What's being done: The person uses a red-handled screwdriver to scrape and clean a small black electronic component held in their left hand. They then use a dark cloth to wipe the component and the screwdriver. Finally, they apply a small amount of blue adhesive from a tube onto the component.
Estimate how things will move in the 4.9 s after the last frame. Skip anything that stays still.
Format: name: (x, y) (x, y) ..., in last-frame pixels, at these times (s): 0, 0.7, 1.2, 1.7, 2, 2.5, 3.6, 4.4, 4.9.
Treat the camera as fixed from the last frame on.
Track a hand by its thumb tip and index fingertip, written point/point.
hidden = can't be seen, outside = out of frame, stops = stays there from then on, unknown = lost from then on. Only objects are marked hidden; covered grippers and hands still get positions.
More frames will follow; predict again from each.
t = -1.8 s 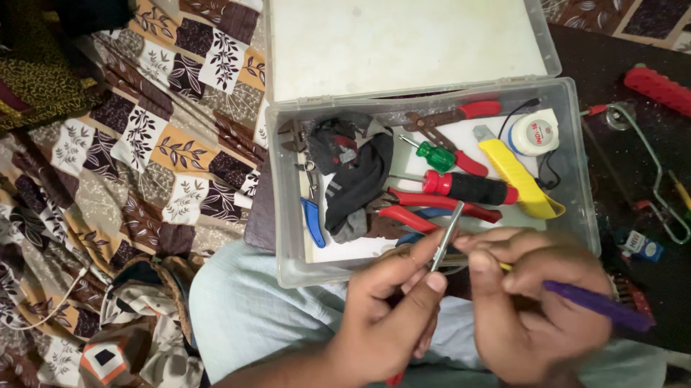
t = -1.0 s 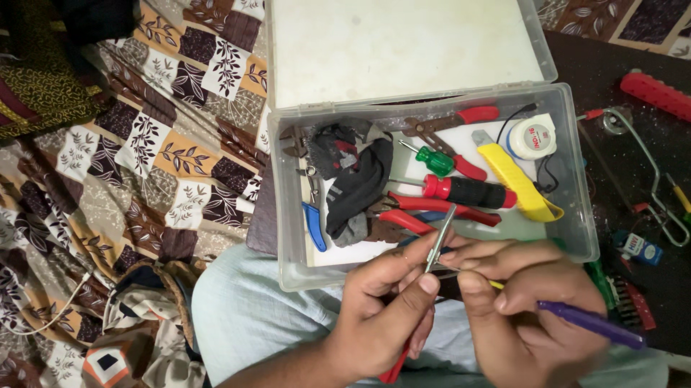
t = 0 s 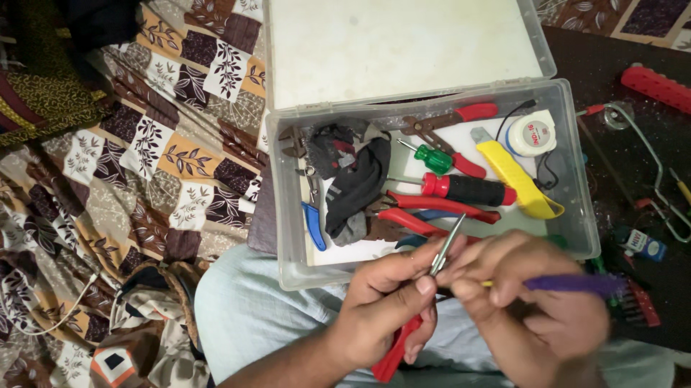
red-handled flathead screwdriver: (431, 276) (429, 274) (418, 301) (418, 302) (419, 311) (438, 282) (438, 282) (431, 276) (428, 276)
small purple-handled screwdriver with yellow shaft: (533, 283) (542, 315) (578, 283) (573, 285) (560, 309) (574, 290) (548, 324) (579, 299) (533, 306)
left hand: (426, 282)/(457, 242) (425, 278)/(460, 240) (415, 282)/(465, 250) (412, 286)/(467, 250) (424, 290)/(465, 251) (431, 288)/(469, 251) (445, 296)/(456, 245) (438, 287)/(446, 239) (438, 286)/(444, 236)
right hand: (461, 281)/(498, 292) (459, 278)/(501, 303) (496, 275)/(538, 293) (492, 279)/(535, 295) (472, 286)/(516, 301) (491, 280)/(535, 299) (465, 277)/(503, 305) (500, 246)/(541, 272) (460, 269)/(499, 288)

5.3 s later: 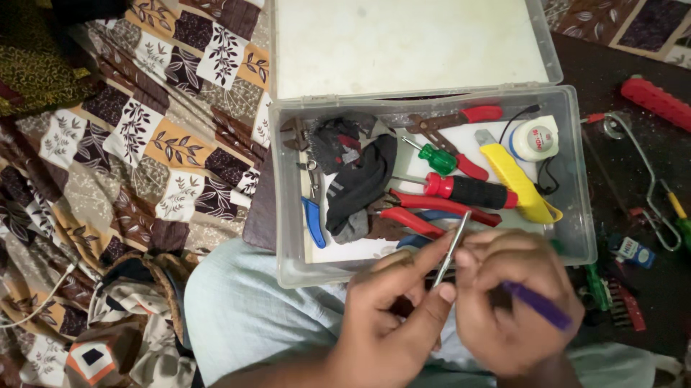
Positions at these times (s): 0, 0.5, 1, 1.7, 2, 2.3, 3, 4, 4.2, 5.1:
small purple-handled screwdriver with yellow shaft: (510, 287) (540, 306) (542, 301) (543, 304) (531, 304) (558, 296) (535, 301) (573, 288) (566, 296) (552, 312)
left hand: (451, 290)/(447, 242) (439, 284)/(444, 232) (439, 286)/(447, 233) (437, 281)/(452, 230) (437, 282)/(446, 230) (439, 289)/(448, 233) (434, 285)/(448, 230) (441, 295)/(455, 241) stops
right hand: (463, 253)/(487, 274) (465, 268)/(502, 293) (467, 269)/(503, 292) (466, 266)/(505, 289) (462, 272)/(494, 296) (479, 271)/(519, 292) (465, 276)/(504, 291) (493, 273)/(532, 301) (486, 274)/(528, 301) (475, 273)/(515, 299)

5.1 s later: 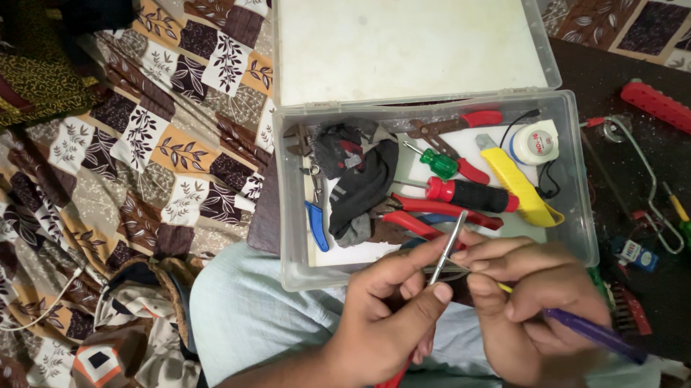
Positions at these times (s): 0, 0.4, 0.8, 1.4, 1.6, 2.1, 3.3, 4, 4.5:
red-handled flathead screwdriver: (432, 282) (430, 280) (431, 279) (428, 280) (428, 281) (428, 281) (427, 287) (434, 255) (450, 224)
small purple-handled screwdriver with yellow shaft: (551, 311) (567, 312) (560, 310) (546, 324) (537, 325) (532, 305) (583, 268) (593, 258) (637, 257)
left hand: (442, 297)/(447, 242) (441, 292)/(443, 239) (442, 293)/(444, 237) (442, 286)/(436, 232) (442, 286)/(437, 232) (441, 286)/(438, 233) (447, 284)/(431, 260) (438, 262)/(443, 234) (451, 211)/(471, 202)
right hand: (475, 274)/(514, 299) (490, 265)/(532, 288) (484, 269)/(524, 295) (467, 280)/(510, 311) (460, 279)/(500, 313) (462, 277)/(504, 304) (506, 251)/(539, 274) (514, 245)/(552, 266) (553, 237)/(591, 262)

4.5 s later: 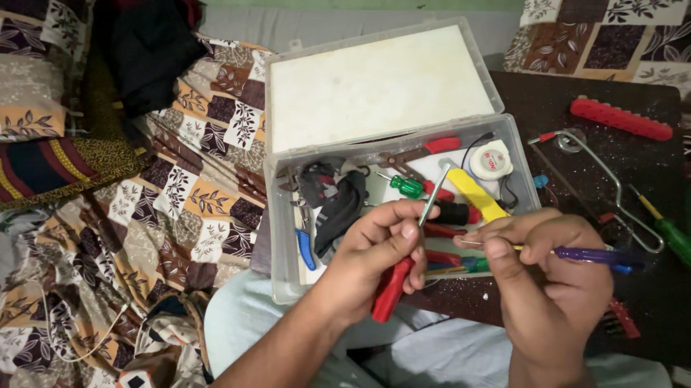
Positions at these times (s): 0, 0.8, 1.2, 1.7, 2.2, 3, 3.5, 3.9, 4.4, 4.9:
red-handled flathead screwdriver: (416, 237) (347, 216) (375, 240) (371, 241) (383, 248) (386, 251) (369, 236) (340, 227) (317, 221) (276, 209)
small purple-handled screwdriver with yellow shaft: (556, 251) (528, 230) (512, 239) (529, 244) (521, 237) (511, 245) (468, 272) (600, 229) (567, 186) (497, 201)
left hand: (412, 226)/(435, 218) (335, 192)/(357, 182) (414, 245)/(417, 238) (396, 231)/(405, 243) (417, 249)/(431, 249) (420, 254)/(428, 260) (394, 232)/(397, 234) (354, 208)/(364, 214) (292, 187)/(329, 196) (239, 178)/(286, 184)
right hand: (491, 241)/(522, 259) (478, 229)/(503, 218) (464, 243)/(489, 230) (479, 245)/(505, 248) (472, 246)/(496, 237) (459, 253)/(490, 246) (441, 265)/(461, 255) (565, 212)/(584, 219) (568, 195)/(583, 181) (491, 204)/(496, 196)

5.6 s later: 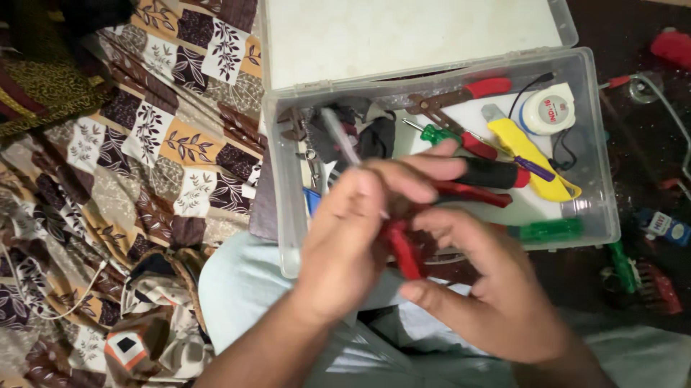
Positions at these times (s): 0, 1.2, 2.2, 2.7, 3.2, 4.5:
red-handled flathead screwdriver: (378, 207) (475, 177) (455, 206) (452, 208) (457, 210) (461, 232)
dark grey cloth: (362, 135) (452, 174) (429, 208) (426, 209) (428, 209) (426, 197)
left hand: (364, 176)/(423, 194) (417, 162)/(437, 131) (409, 182)/(407, 177) (417, 186)/(406, 179) (417, 189)/(418, 177) (411, 201)/(410, 190)
right hand: (408, 288)/(418, 230) (482, 217)/(500, 189) (483, 241)/(462, 230) (479, 241)/(462, 239) (480, 237)/(460, 239) (499, 225)/(461, 269)

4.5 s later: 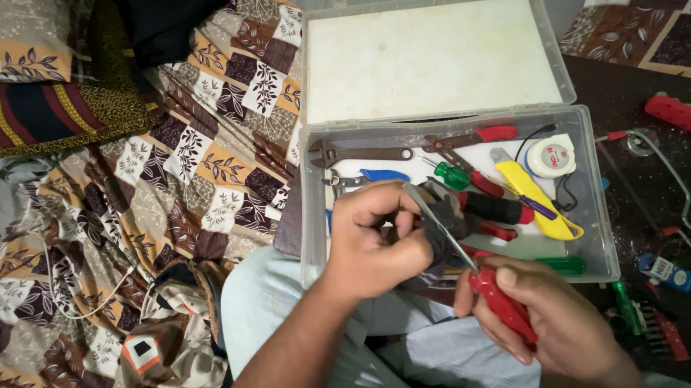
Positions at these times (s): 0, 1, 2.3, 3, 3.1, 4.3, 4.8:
red-handled flathead screwdriver: (472, 265) (477, 266) (482, 264) (479, 266) (478, 267) (486, 259) (482, 254)
dark grey cloth: (439, 230) (439, 236) (439, 236) (449, 233) (449, 233) (456, 235) (457, 236)
left hand: (426, 233)/(424, 223) (418, 230)/(419, 225) (422, 219)/(434, 216) (429, 239)/(426, 228) (429, 239)/(426, 230) (439, 230)/(446, 212) (443, 229)/(449, 214)
right hand: (508, 261)/(471, 302) (507, 264)/(468, 285) (512, 256)/(472, 288) (511, 255)/(466, 284) (510, 257)/(462, 288) (526, 252)/(470, 278) (516, 262)/(485, 258)

